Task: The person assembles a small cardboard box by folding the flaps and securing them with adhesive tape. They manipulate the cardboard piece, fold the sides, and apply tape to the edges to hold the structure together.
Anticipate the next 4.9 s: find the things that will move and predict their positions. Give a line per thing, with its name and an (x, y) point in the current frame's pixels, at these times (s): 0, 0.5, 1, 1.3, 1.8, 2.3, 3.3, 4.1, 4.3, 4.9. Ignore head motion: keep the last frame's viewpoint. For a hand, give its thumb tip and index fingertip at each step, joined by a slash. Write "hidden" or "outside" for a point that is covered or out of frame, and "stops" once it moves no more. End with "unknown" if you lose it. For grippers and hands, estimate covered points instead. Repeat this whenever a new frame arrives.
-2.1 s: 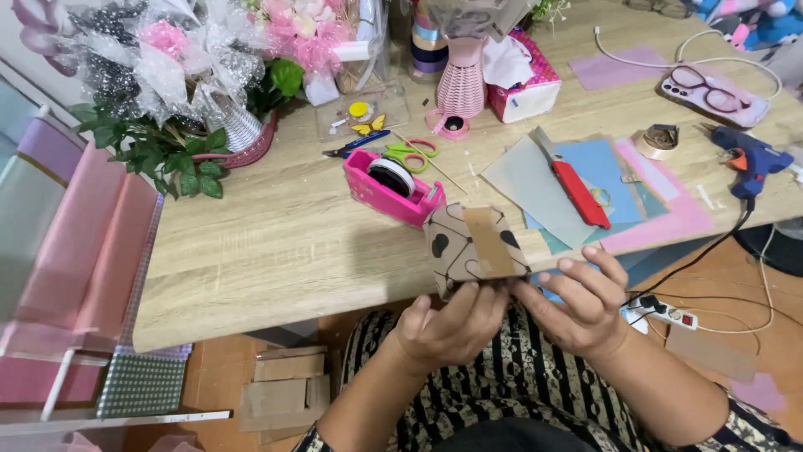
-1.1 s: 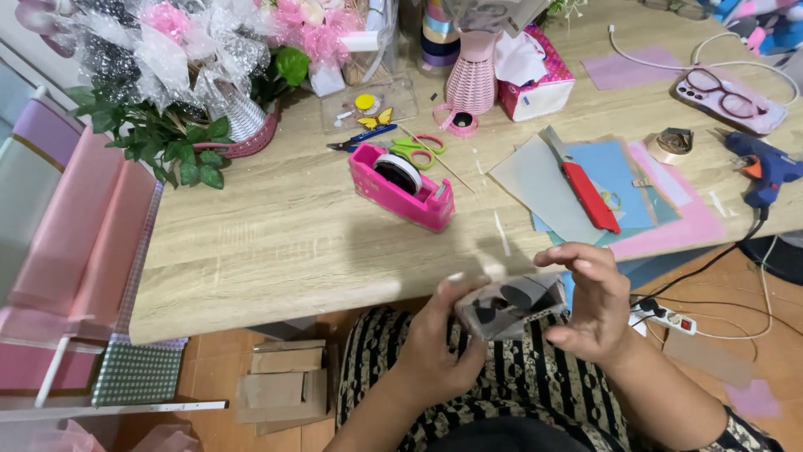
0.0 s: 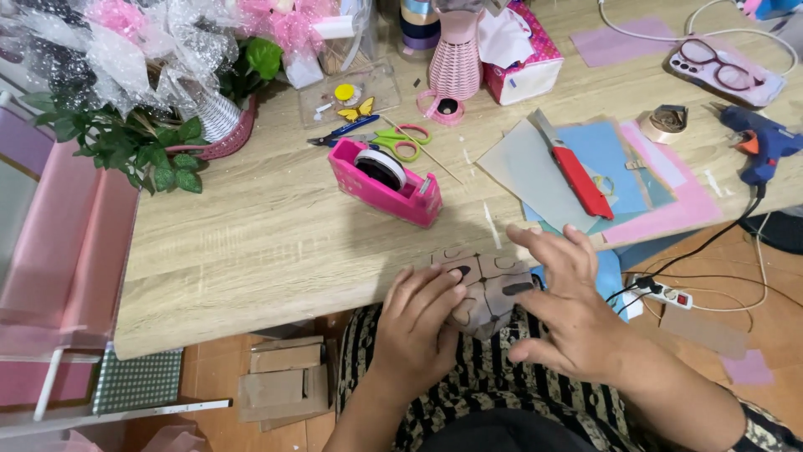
small cardboard box wrapped in heart-patterned paper: (484, 289) (461, 276) (471, 291) (455, 286) (470, 281) (466, 289) (470, 304) (457, 275) (417, 267) (346, 254)
left hand: (455, 312)/(463, 290) (440, 300)/(448, 285) (460, 310)/(465, 304) (454, 303)/(453, 302) (457, 333)/(430, 273) (449, 321)/(443, 278) (454, 320)/(448, 289) (418, 283)/(384, 248) (389, 256)/(362, 227) (354, 258)/(338, 235)
right hand: (513, 357)/(514, 316) (500, 325)/(505, 323) (490, 283)/(509, 215) (496, 274)/(515, 211) (545, 321)/(516, 230) (506, 316)/(526, 252) (510, 301)/(521, 243) (499, 282)/(520, 217) (476, 306)/(493, 235) (431, 282)/(427, 242)

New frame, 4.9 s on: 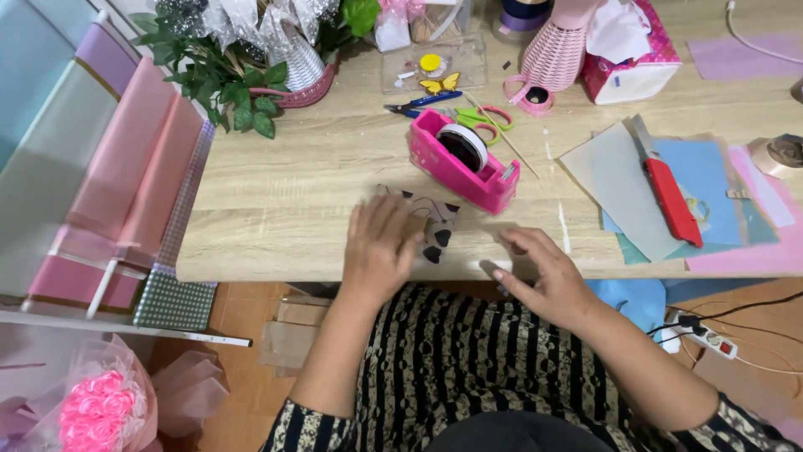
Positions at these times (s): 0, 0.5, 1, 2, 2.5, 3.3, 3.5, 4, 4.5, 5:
small cardboard box wrapped in heart-patterned paper: (417, 226) (411, 237) (414, 227) (433, 247) (436, 243) (438, 242) (437, 242) (437, 241) (437, 239) (433, 229)
left hand: (424, 232)/(412, 205) (438, 278)/(430, 230) (454, 278)/(435, 229) (469, 288)/(454, 230) (472, 283)/(457, 230) (464, 280)/(456, 232) (463, 281)/(456, 231) (453, 275)/(456, 230) (447, 267)/(460, 229) (422, 259)/(448, 228)
right hand: (495, 272)/(500, 230) (456, 238)/(444, 231) (449, 236)/(442, 224) (463, 229)/(468, 215) (456, 226)/(459, 224) (465, 231)/(464, 234) (470, 231)/(463, 233) (464, 239)/(459, 233) (466, 244)/(459, 231) (473, 250)/(460, 238)

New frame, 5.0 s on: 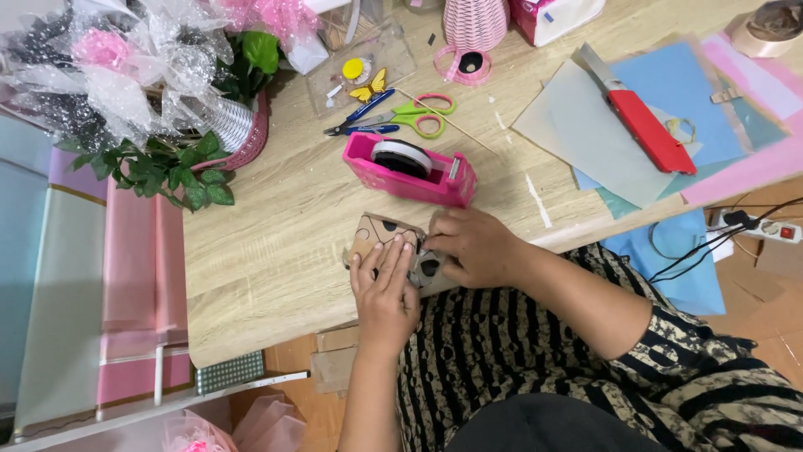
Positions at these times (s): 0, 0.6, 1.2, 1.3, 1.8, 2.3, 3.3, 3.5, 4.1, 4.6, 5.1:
small cardboard box wrapped in heart-patterned paper: (398, 250) (389, 240) (387, 243) (388, 242) (408, 250) (409, 257) (418, 261) (416, 260) (414, 258) stops
left hand: (399, 281)/(410, 245) (405, 269)/(394, 284) (417, 287)/(399, 273) (415, 286)/(400, 276) (409, 290)/(410, 289) (409, 305)/(413, 302) (429, 303)/(429, 302) (430, 301)/(427, 300) (422, 297)/(423, 296) stops
right hand: (445, 256)/(429, 248) (442, 262)/(429, 255) (440, 267)/(429, 258) (440, 270)/(430, 260) (447, 282)/(445, 273) (440, 292)/(442, 286) (454, 286)/(453, 284) (450, 284)/(450, 284) (446, 313)/(443, 288) (448, 286)/(448, 284) (447, 282)/(446, 284)

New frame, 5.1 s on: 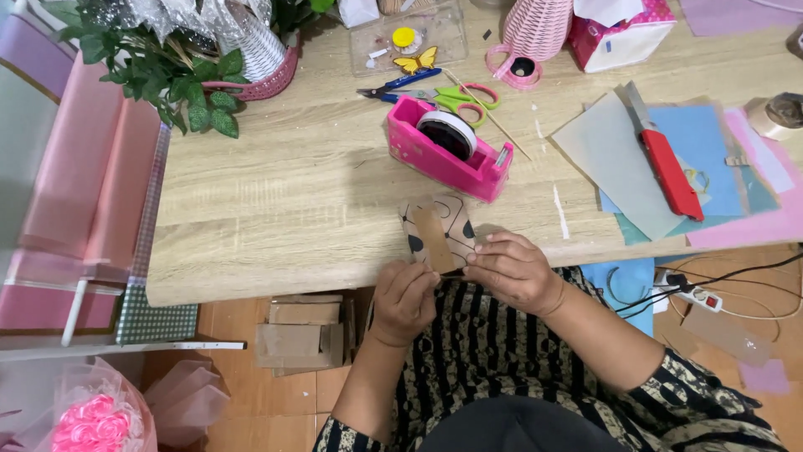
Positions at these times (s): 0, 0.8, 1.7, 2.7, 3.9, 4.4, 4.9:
small cardboard box wrapped in heart-patterned paper: (437, 234) (437, 228) (440, 224) (462, 230) (471, 242) (388, 253) (375, 254)
left hand: (436, 273)/(437, 273) (433, 264)/(433, 268) (428, 255)/(419, 234) (452, 276)/(406, 233) (499, 298)/(424, 233) (425, 281)/(336, 240) (413, 287)/(322, 252)
right hand: (469, 268)/(466, 270) (459, 261)/(463, 260) (461, 250)/(465, 229) (484, 265)/(503, 214) (512, 287)/(521, 237) (514, 166)/(517, 141) (493, 141)/(497, 145)

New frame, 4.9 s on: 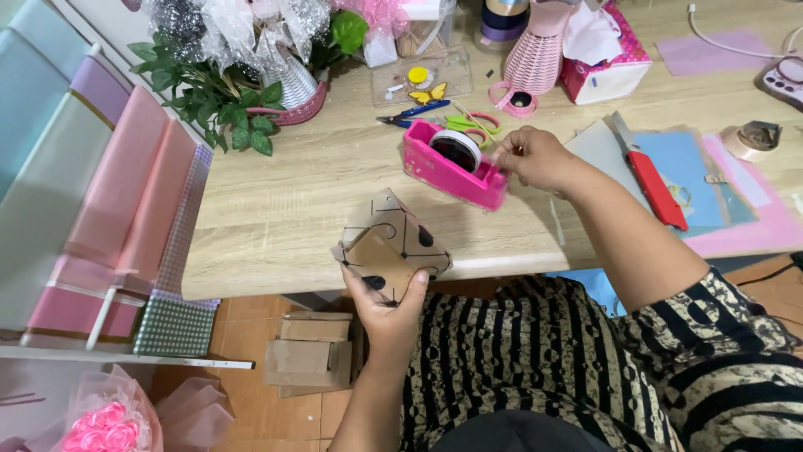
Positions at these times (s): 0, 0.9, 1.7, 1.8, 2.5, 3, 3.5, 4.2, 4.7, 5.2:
small cardboard box wrapped in heart-patterned paper: (390, 250) (405, 236) (468, 216) (471, 217) (481, 217) (481, 216) (489, 224) (520, 220) (507, 241) (518, 258)
pink tape dispenser: (454, 164) (468, 151) stops
piece of clear tape: hidden (510, 173) (513, 243) (514, 243) (517, 240) (520, 246) hidden hidden hidden hidden
left hand: (423, 279)/(344, 247) (444, 263)/(364, 233) (493, 241)/(421, 217) (498, 241)/(424, 216) (513, 244)/(436, 211) (513, 248)/(424, 210) (531, 258)/(434, 221) (547, 286)/(459, 210) (485, 261)/(447, 220) (497, 287)/(455, 225)
right hand: (496, 160)/(499, 163) (513, 169)/(516, 173) (518, 244)/(519, 241) (520, 241)/(522, 236) (523, 239)/(526, 230) (522, 241)/(589, 181) (537, 240)/(571, 182) (573, 232)/(599, 166) (571, 249)/(575, 172) (532, 266)/(545, 194)

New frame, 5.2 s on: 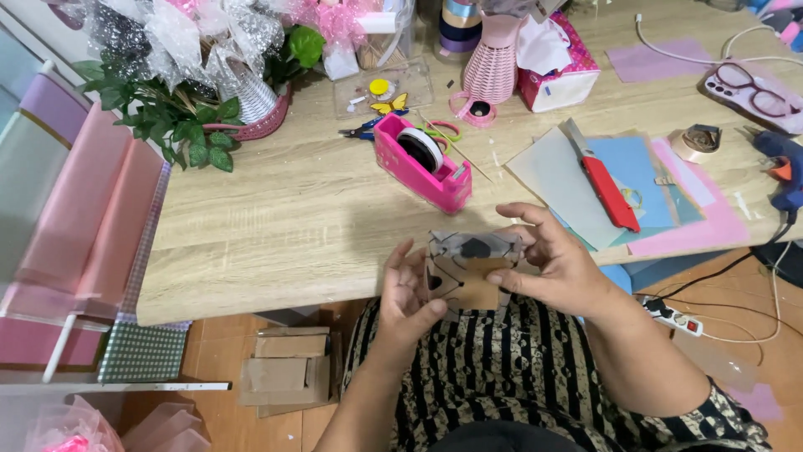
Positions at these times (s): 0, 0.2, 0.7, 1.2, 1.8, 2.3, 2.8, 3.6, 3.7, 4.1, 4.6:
small cardboard box wrapped in heart-patterned paper: (472, 270) (461, 283) (464, 284) (423, 273) (398, 279) (406, 272) (413, 271) (427, 273) (430, 275) (430, 280) (441, 284)
piece of clear tape: hidden hidden hidden hidden hidden (467, 171) (470, 176) (455, 283) (453, 281) (451, 283) hidden
left hand: (450, 301)/(412, 239) (465, 301)/(438, 239) (464, 286)/(438, 254) (416, 289)/(407, 274) (406, 296)/(403, 282) (412, 291)/(409, 275) (420, 288)/(417, 274) (439, 288)/(422, 286) (441, 291)/(428, 291) (445, 301)/(430, 301) (407, 266)/(393, 257)
right hand: (485, 278)/(494, 206) (469, 292)/(473, 215) (490, 284)/(493, 254) (499, 214)/(491, 199) (456, 166)/(457, 167) (473, 169)/(479, 177) (475, 175)/(479, 177) (472, 282)/(482, 215) (466, 281)/(477, 228) (458, 275)/(471, 245) (490, 268)/(497, 241)

